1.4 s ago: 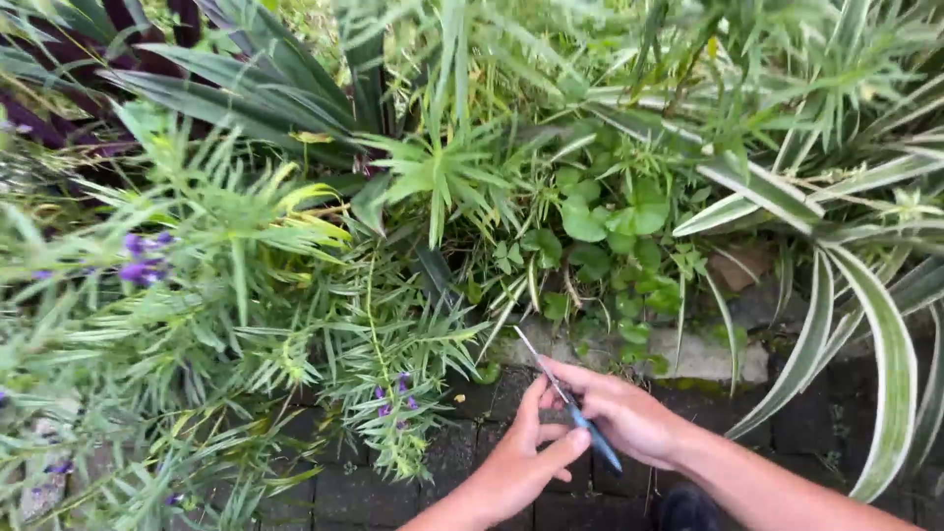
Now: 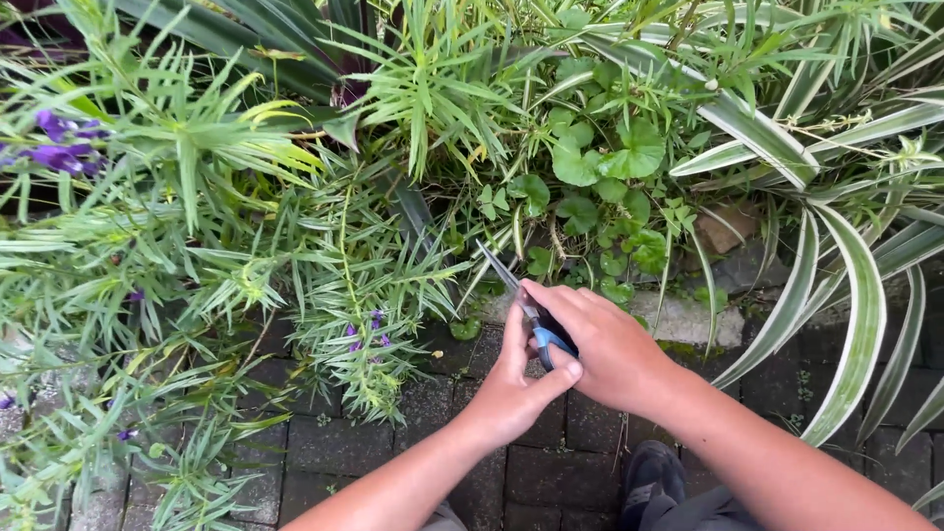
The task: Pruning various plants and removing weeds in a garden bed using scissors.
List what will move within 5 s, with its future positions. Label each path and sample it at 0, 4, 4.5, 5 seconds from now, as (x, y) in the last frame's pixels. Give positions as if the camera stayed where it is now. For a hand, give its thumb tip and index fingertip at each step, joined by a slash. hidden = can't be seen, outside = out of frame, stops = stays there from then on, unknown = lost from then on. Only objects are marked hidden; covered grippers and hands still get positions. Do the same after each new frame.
blue-handled scissors: (531, 311) hidden hidden outside

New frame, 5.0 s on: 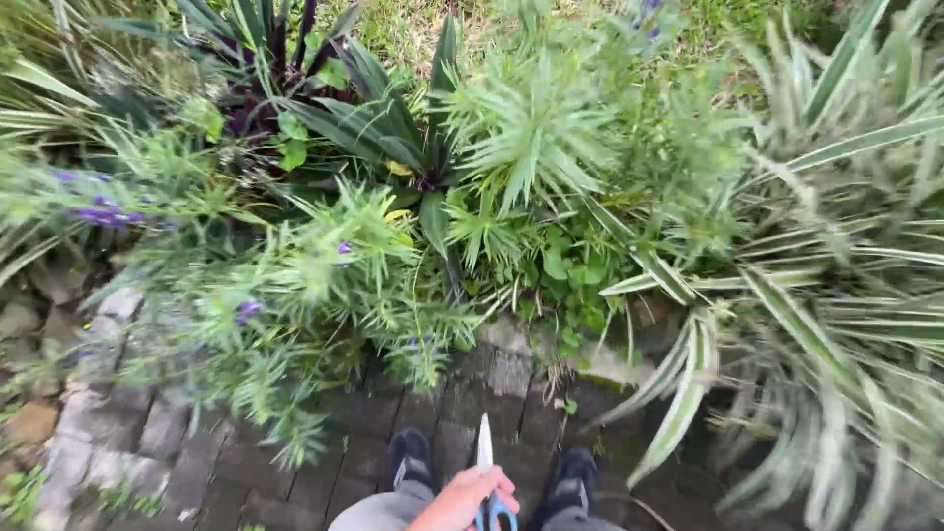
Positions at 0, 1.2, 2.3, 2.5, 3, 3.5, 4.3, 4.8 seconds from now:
blue-handled scissors: (488, 487) (528, 368) (583, 321) stops
left hand: (500, 468)/(509, 491) (524, 343)/(537, 345) (523, 309)/(519, 314) (542, 310)/(529, 302) (540, 296)/(530, 296) (534, 307)/(533, 306) (533, 297)/(526, 288) (534, 296)/(537, 303)
right hand: (557, 526)/outside (532, 401)/(515, 369) (599, 340)/(587, 321) (599, 346)/(595, 324) (587, 348)/(594, 312) (591, 341)/(590, 310) stops

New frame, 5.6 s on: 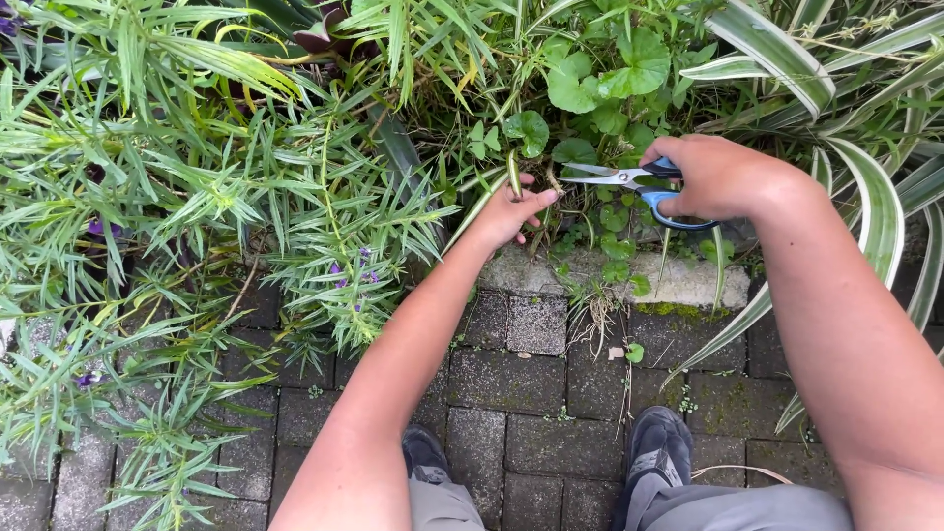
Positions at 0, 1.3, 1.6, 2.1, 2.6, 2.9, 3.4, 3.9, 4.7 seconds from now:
blue-handled scissors: (639, 180) (657, 196) (651, 199) (640, 202) (635, 216) (621, 240) (552, 301) (585, 297) hidden
left hand: (554, 194)/(535, 178) (528, 249)/(535, 253) (560, 238)/(553, 247) (538, 193)/(538, 190) (536, 203)/(539, 207) (552, 190)/(550, 198) (541, 256)/(526, 254) (540, 284)/(523, 302) unknown
right hand: (661, 211)/(645, 167) (684, 219)/(666, 179) (677, 226)/(656, 184) (666, 227)/(646, 189) (666, 239)/(640, 204) (656, 257)/(620, 234) (577, 296)/(556, 291) (593, 316)/(588, 294) unknown

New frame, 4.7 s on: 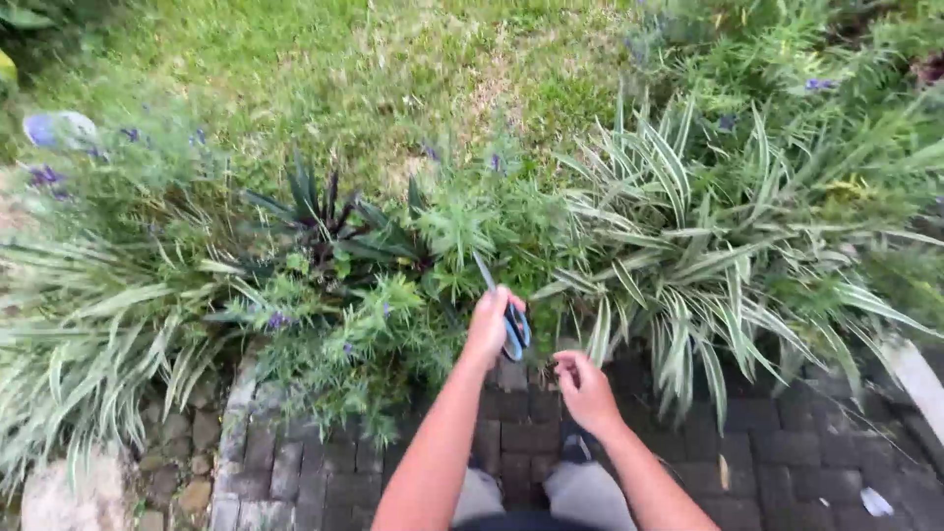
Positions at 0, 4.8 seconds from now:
blue-handled scissors: (503, 307) (426, 350)
left hand: (502, 287)/(520, 307) (424, 335)/(434, 343)

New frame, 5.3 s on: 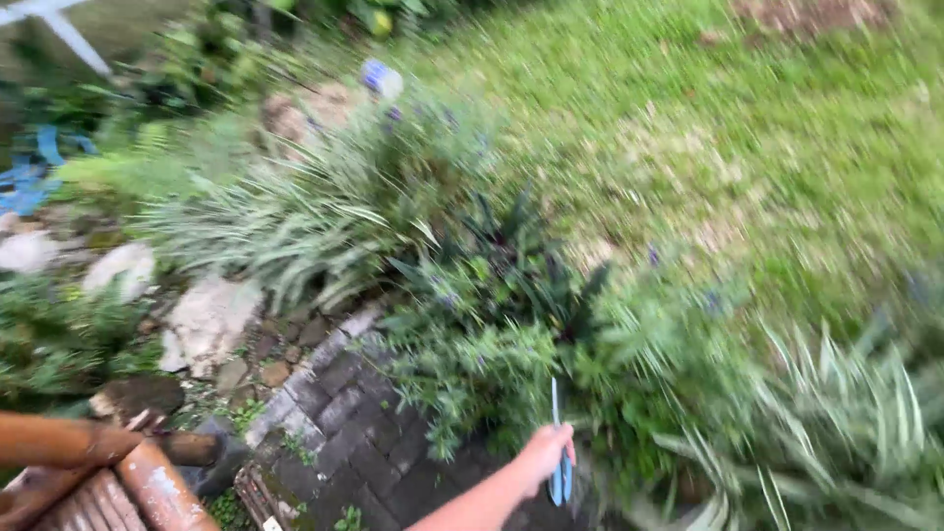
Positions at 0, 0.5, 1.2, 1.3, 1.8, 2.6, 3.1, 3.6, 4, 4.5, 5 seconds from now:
blue-handled scissors: (559, 442) (573, 495) (583, 479) (582, 460) (582, 457) (606, 425) (618, 446) (613, 443) (619, 437) stops
left hand: (569, 426)/(574, 452) (587, 483)/(587, 503) (600, 459)/(597, 475) (597, 451)/(595, 465) (596, 471)/(591, 448) (600, 412)/(601, 414) (610, 398)/(603, 382) (612, 395)/(612, 392) (605, 399)/(606, 396) (611, 399)/(612, 395) (610, 398)/(614, 391)

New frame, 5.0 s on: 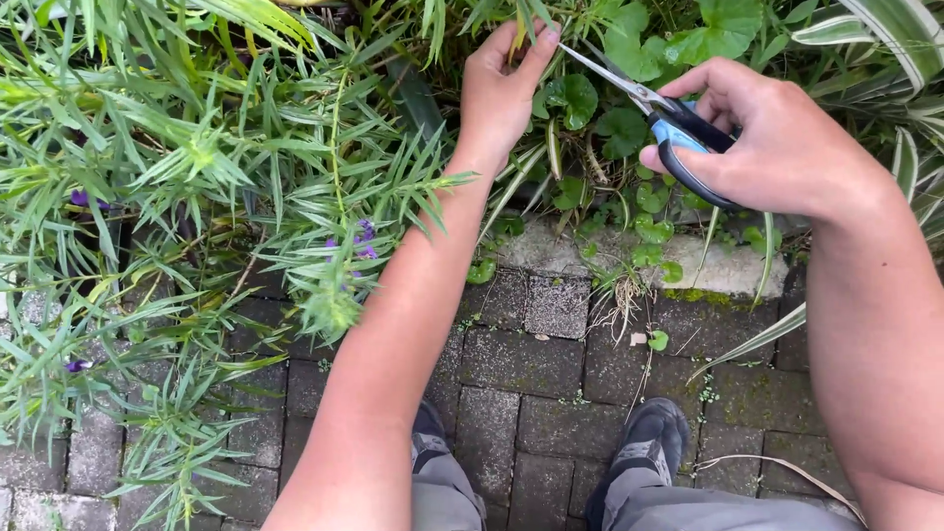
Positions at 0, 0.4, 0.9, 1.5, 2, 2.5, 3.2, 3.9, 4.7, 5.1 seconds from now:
blue-handled scissors: (658, 112) (642, 97) (643, 95) (736, 123) (668, 112) (652, 118) (687, 118) (672, 109) (680, 91) (688, 120)
left hand: (551, 37)/(549, 19) (548, 55)/(555, 46) (551, 57)/(556, 48) (601, 177)/(598, 177) (524, 16)/(528, 1) (499, 49)/(503, 63) (529, 103)/(521, 94) (528, 14)/(511, 19) (559, 151)/(577, 122) (568, 48)/(548, 56)
right hand: (653, 161)/(657, 109) (636, 140)/(639, 98) (645, 128)/(642, 88) (726, 175)/(720, 113) (663, 171)/(671, 104) (652, 176)/(654, 107) (689, 175)/(680, 105) (664, 168)/(671, 99) (666, 139)/(667, 82) (690, 168)/(675, 117)

